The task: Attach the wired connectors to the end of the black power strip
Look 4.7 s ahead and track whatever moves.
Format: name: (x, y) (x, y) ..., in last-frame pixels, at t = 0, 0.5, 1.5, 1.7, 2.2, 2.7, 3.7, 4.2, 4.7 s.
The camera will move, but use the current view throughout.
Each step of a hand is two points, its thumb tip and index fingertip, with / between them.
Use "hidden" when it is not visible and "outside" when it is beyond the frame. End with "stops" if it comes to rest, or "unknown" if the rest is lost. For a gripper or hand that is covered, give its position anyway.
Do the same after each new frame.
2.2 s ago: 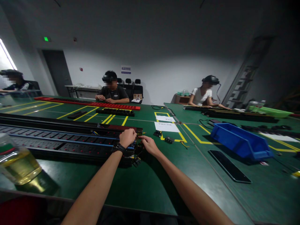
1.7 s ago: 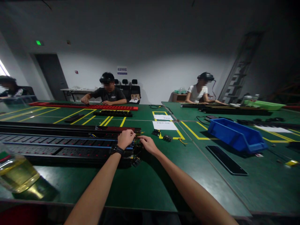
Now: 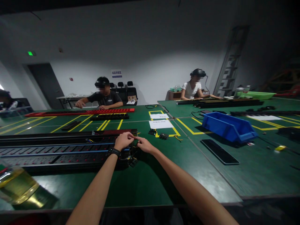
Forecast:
small black connector block: (163, 136) (159, 139) (151, 144) (144, 140) (136, 139) (135, 140) (134, 141) stops
left hand: (133, 139)/(133, 138) (133, 138)/(133, 138) (132, 138)/(133, 138) (132, 138)/(133, 138) (132, 138)/(133, 138) (132, 138)/(133, 138) (131, 135)/(132, 138) (130, 137)/(132, 139) (125, 129)/(127, 132)
right hand: (138, 145)/(131, 138) (157, 133)/(155, 132) (152, 142)/(152, 142) (147, 139)/(145, 137) (139, 140)/(137, 139) (139, 142)/(135, 140) (138, 146)/(131, 137) (139, 146)/(131, 138) (159, 131)/(158, 129)

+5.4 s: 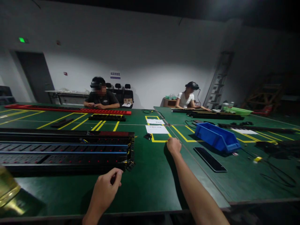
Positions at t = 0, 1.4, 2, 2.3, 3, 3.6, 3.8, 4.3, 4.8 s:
small black connector with wire: (148, 136) hidden hidden hidden (147, 136) (139, 137) (137, 137) (137, 138) (138, 140)
left hand: (122, 172)/(123, 177) (119, 176)/(122, 182) (120, 176)/(122, 183) stops
right hand: (171, 141)/(169, 140) (145, 139)/(142, 138) (139, 137)/(138, 135) (141, 136)/(140, 134) (148, 136)/(146, 134) (141, 137)/(140, 135) (139, 136)/(138, 136) (138, 139)/(138, 138) (142, 142)/(142, 138)

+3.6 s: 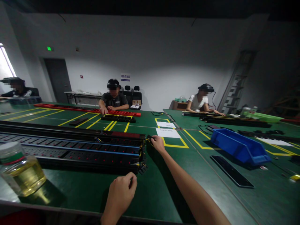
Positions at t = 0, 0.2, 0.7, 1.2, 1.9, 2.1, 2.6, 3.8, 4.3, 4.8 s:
right hand: (152, 139)/(150, 137) (150, 138)/(149, 138) (148, 141)/(148, 140) (153, 145)/(153, 140) (163, 154)/(160, 152) stops

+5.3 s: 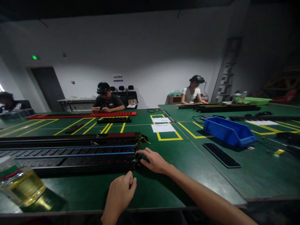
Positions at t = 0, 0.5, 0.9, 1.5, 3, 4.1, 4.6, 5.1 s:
small black connector with metal contacts: (138, 164) (157, 148) (169, 143) stops
right hand: (142, 160)/(138, 153) (161, 145)/(159, 147) (174, 140)/(174, 143) (147, 154)/(143, 151) (135, 167)/(133, 162) (146, 157)/(146, 159) (154, 144)/(152, 141) (142, 154)/(141, 152)

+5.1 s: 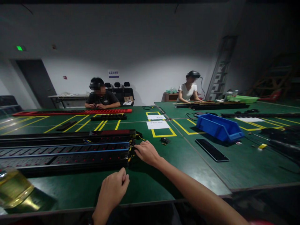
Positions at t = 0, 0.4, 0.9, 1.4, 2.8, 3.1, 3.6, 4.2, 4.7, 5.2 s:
small black connector block: (135, 151) (154, 143) (169, 137) (168, 138) hidden hidden hidden hidden hidden (169, 138)
short yellow-green wire with brass terminal: hidden hidden hidden hidden (129, 149) (129, 148) (129, 147) (153, 149) (168, 155) (168, 155)
left hand: (125, 176)/(123, 183) (125, 175)/(123, 183) (125, 175)/(123, 183) (125, 175)/(123, 183) (128, 146)/(128, 146) (128, 146)/(128, 146) (130, 144)/(129, 145) (150, 148)/(150, 150) (148, 144)/(148, 143) (129, 137)/(131, 137)

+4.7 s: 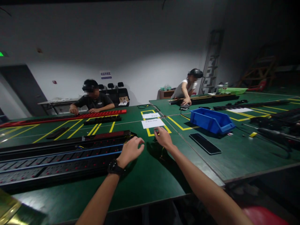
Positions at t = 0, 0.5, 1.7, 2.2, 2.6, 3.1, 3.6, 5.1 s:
small black connector block: hidden (127, 141) (166, 128) (165, 131) (165, 133) (164, 136) stops
left hand: (142, 145)/(143, 144) (124, 140)/(126, 139) (122, 140)/(123, 140) (125, 138)/(125, 138) (152, 151)/(152, 152) (151, 161)/(151, 162) (124, 179)/(119, 191) (124, 184)/(120, 196)
right hand: (155, 132)/(154, 130) (128, 142)/(128, 142) (170, 126)/(168, 125) unknown

